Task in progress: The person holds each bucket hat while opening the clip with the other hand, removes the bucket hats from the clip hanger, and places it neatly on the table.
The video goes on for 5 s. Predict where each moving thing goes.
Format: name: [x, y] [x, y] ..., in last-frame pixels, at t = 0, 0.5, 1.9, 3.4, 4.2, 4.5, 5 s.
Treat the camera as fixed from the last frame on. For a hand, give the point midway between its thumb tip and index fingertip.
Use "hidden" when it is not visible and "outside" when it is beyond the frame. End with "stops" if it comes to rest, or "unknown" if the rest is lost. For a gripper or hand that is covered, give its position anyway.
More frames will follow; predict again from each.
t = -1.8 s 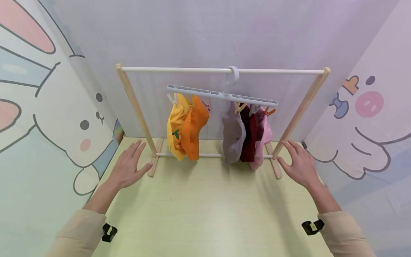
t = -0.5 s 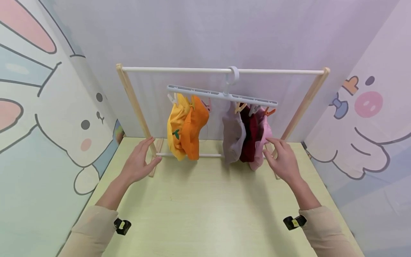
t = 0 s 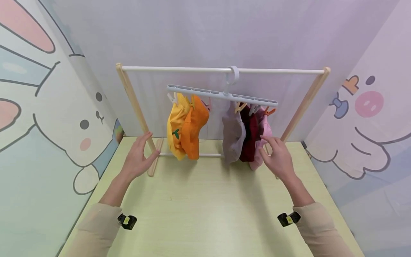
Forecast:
yellow bucket hat: [175, 128] [175, 128] [175, 128] [177, 126] [177, 130] [178, 133] [179, 138]
left hand: [153, 143] [150, 136] [160, 128] [171, 119] [172, 126] [172, 130] [171, 134]
right hand: [262, 144] [256, 140] [232, 126] [209, 122] [193, 119] [190, 116] [184, 115]

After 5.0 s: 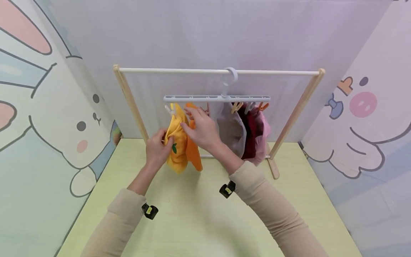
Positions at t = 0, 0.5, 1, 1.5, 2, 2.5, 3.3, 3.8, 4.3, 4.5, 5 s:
yellow bucket hat: [177, 138] [179, 145] [182, 154] [185, 159] [184, 162] [181, 162] [181, 161] [181, 162] [179, 162] [179, 162] [178, 169]
left hand: [169, 135] [171, 141] [176, 146] [180, 150] [180, 152] [177, 153] [178, 151] [179, 152] [178, 151] [177, 151] [174, 154]
right hand: [182, 116] [178, 118] [176, 120] [175, 121] [176, 122] [175, 124] [178, 123] stops

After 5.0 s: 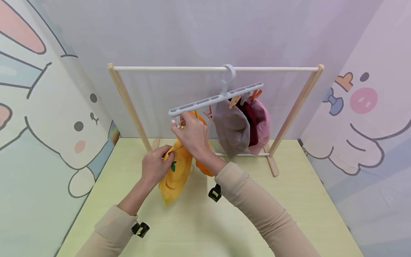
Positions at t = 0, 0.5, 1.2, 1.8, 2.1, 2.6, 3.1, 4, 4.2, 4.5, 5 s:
yellow bucket hat: [176, 168] [168, 168] [155, 169] [140, 179] [131, 183] [121, 184] [110, 183] [114, 181] [118, 181] [124, 176] [129, 169]
left hand: [171, 153] [163, 153] [148, 157] [134, 163] [125, 165] [114, 163] [100, 160] [108, 163] [113, 162] [118, 162] [122, 166]

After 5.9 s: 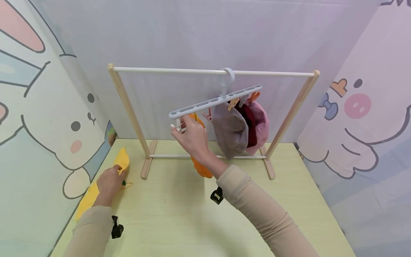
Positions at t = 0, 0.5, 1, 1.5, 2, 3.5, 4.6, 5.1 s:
yellow bucket hat: [101, 181] [104, 181] [107, 183] [109, 183] [108, 186] stops
left hand: [118, 172] [124, 176] [128, 181] [130, 184] [130, 187] [139, 178] [153, 172] [163, 167]

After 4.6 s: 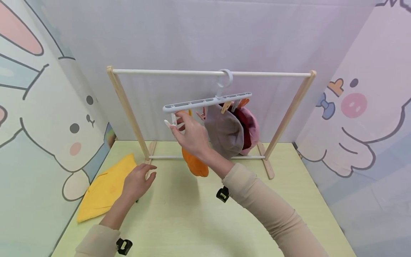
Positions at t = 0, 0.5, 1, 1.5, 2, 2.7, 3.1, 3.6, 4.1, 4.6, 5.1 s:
orange bucket hat: [195, 161] [195, 161] [195, 161] [195, 161] [195, 161] [196, 146] [197, 146] [195, 145] stops
left hand: [152, 173] [162, 168] [169, 165] [178, 162] [187, 155] [198, 145] [198, 142] [196, 144] [192, 146] stops
right hand: [171, 121] [176, 123] [183, 122] [189, 118] [193, 118] [196, 118] [196, 117] [196, 116] [194, 118] [190, 118] [187, 118]

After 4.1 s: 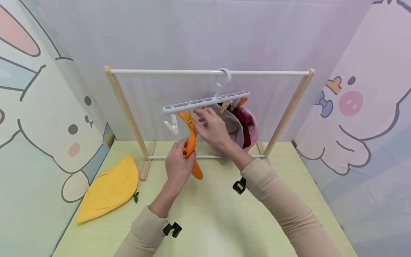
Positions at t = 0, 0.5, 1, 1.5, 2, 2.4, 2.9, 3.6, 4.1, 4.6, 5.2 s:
orange bucket hat: [191, 145] [191, 146] [192, 147] [192, 148] [191, 148] [192, 148] [193, 149] [190, 153] [187, 159] [179, 162] [171, 168]
left hand: [191, 146] [189, 146] [191, 147] [192, 149] [190, 149] [189, 148] [189, 148] [186, 149] [182, 152] [175, 151] [167, 156]
right hand: [193, 117] [189, 118] [187, 118] [186, 116] [185, 115] [187, 117] [189, 118] stops

